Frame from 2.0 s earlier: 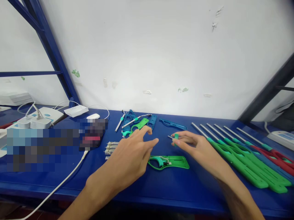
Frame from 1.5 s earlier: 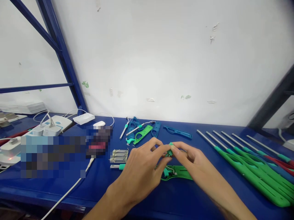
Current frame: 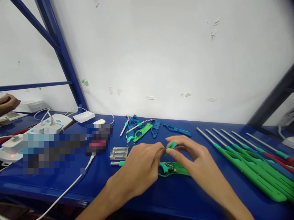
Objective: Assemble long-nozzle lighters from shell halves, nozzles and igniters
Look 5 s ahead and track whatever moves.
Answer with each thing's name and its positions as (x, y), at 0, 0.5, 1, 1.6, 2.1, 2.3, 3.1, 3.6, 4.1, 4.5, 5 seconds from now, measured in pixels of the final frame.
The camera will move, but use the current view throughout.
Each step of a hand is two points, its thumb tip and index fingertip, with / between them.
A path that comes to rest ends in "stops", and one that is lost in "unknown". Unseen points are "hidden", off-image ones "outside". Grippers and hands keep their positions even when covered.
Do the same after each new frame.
small teal plastic trigger piece: (171, 145) (181, 142) (169, 151) (172, 146) (185, 143) (185, 144) (181, 147) (182, 150) (178, 156) stops
left hand: (159, 150)/(160, 163) (154, 151)/(154, 159) (170, 163)/(170, 144) (162, 160)/(164, 144) (147, 161)/(149, 160) (145, 161)/(147, 166) (145, 160)/(147, 168) (145, 160)/(150, 166) (149, 162)/(151, 168) (156, 165)/(157, 166) (117, 146)/(117, 147)
right hand: (169, 148)/(168, 146) (179, 146)/(178, 146) (169, 152)/(162, 151) (171, 150)/(169, 152) (184, 146)/(184, 149) (185, 146)/(185, 149) (180, 149)/(178, 143) (180, 150)/(177, 144) (186, 141)/(184, 142) (182, 164)/(180, 155) (161, 155)/(157, 154)

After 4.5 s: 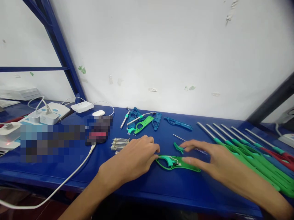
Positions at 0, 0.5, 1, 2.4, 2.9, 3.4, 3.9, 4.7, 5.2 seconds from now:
clear plastic lighter gas tank: hidden hidden hidden hidden (123, 135) (129, 127) (114, 122) (117, 124) (115, 120)
left hand: (157, 156)/(157, 157) (118, 137)/(117, 138) unknown
right hand: (183, 156)/(181, 147) (163, 147)/(159, 146) (128, 122)/(128, 117) (146, 133)/(143, 136) (138, 138)/(135, 131) (138, 131)/(136, 135) (131, 136)/(130, 131) (130, 135)/(129, 131) (136, 126)/(136, 125)

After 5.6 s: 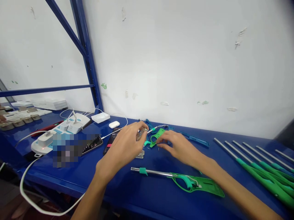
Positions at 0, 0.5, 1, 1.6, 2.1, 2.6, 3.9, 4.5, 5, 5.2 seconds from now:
clear plastic lighter gas tank: (140, 133) (136, 134) (136, 134) (138, 135) (137, 135) (160, 143) (175, 157) (186, 153) (189, 155) (189, 157)
left hand: (146, 132)/(149, 132) (142, 132)/(145, 133) (142, 132)/(145, 133) (143, 132)/(146, 134) (142, 132)/(145, 135) (163, 146)/(168, 146) (179, 142)/(180, 154) (172, 134)/(177, 143) (178, 146)/(181, 150) (178, 147)/(182, 149)
right hand: (158, 144)/(158, 143) (145, 150)/(142, 145) (147, 149)/(145, 145) (144, 150)/(143, 145) (147, 143)/(148, 142) (180, 144)/(179, 144) (171, 163)/(170, 170) (181, 158)/(175, 158) (192, 160)/(194, 183) (192, 161)/(196, 185)

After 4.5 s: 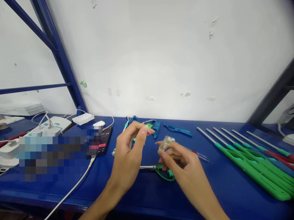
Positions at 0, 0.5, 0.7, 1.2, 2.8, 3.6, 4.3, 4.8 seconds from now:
clear plastic lighter gas tank: (165, 145) (166, 146) (166, 148) (166, 149) (164, 163) (169, 157) (170, 150) (172, 148)
left hand: (148, 127)/(153, 136) (156, 139)/(159, 143) (157, 140)/(160, 142) (152, 141)/(159, 142) (151, 146)/(164, 154) (164, 142)/(166, 151) (163, 140)/(165, 148) (163, 142)/(170, 143)
right hand: (159, 150)/(156, 151) (168, 151)/(171, 172) (168, 152)/(173, 175) (166, 151)/(173, 175) (162, 177)/(166, 199) (167, 168)/(171, 187) (170, 156)/(176, 173) (175, 155)/(171, 164)

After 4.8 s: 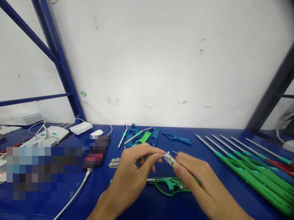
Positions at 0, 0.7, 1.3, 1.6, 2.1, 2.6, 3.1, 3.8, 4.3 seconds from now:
open green lighter shell with long nozzle: (165, 184) (165, 184) (165, 184) (173, 185) (171, 186) (170, 188) (171, 188) (169, 192) (187, 197)
clear plastic lighter gas tank: (170, 160) (169, 158) (189, 166) (198, 175) (194, 184) (197, 181) (197, 182) (194, 186) (195, 185)
left hand: (161, 153)/(168, 155) (161, 153)/(165, 155) (165, 164)/(171, 161) (169, 176)/(176, 180) (161, 178)/(168, 188) (156, 177)/(167, 186) (162, 176)/(167, 186) (174, 183)/(172, 186) (170, 192)/(174, 192)
right hand: (173, 168)/(170, 177) (171, 164)/(176, 186) (187, 169)/(180, 166) (197, 179)/(191, 175) (191, 189)/(188, 188) (196, 186)/(190, 183) (196, 186)/(189, 183) (199, 190)/(193, 192) (200, 188)/(191, 191)

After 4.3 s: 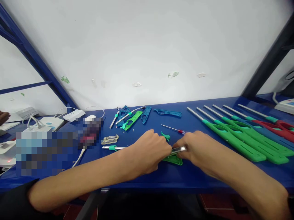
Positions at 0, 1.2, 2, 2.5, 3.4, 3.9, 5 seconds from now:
open green lighter shell with long nozzle: (167, 159) (151, 155) (152, 159) (153, 160) (153, 161) stops
clear plastic lighter gas tank: (178, 150) (174, 143) (168, 151) (169, 151) (168, 153) stops
left hand: (155, 157)/(158, 156) (151, 147)/(156, 148) (154, 149)/(159, 151) (156, 150)/(159, 152) (155, 152)/(160, 155) stops
right hand: (182, 151)/(175, 155) (175, 145)/(171, 139) (170, 149)/(171, 157) (170, 151)/(172, 159) (170, 152)/(167, 155) (171, 151)/(169, 156) (170, 152)/(169, 158)

